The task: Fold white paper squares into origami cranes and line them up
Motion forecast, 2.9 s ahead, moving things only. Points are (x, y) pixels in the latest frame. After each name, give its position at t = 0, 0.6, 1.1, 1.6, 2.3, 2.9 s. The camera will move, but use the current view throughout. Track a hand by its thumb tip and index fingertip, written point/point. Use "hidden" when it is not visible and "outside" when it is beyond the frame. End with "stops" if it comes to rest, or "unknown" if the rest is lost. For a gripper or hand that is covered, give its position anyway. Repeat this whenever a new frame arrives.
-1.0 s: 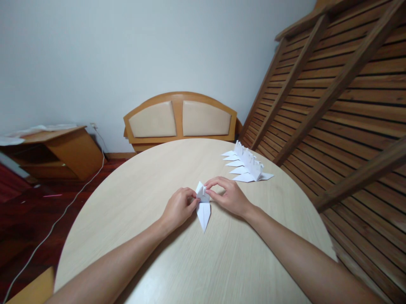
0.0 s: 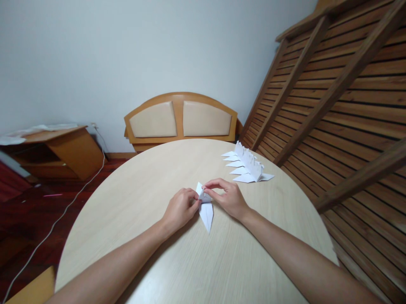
white origami crane: (205, 203) (206, 205) (208, 207) (233, 196) (263, 184) (262, 184)
left hand: (198, 200)/(200, 203) (199, 200)/(200, 203) (203, 200)/(205, 205) (188, 191)/(189, 190) (189, 193)/(189, 188) (193, 202)/(192, 187)
right hand: (205, 190)/(204, 188) (202, 197)/(200, 196) (205, 195)/(203, 187) (231, 184)/(226, 177) (265, 173)/(266, 165) (208, 189)/(212, 175)

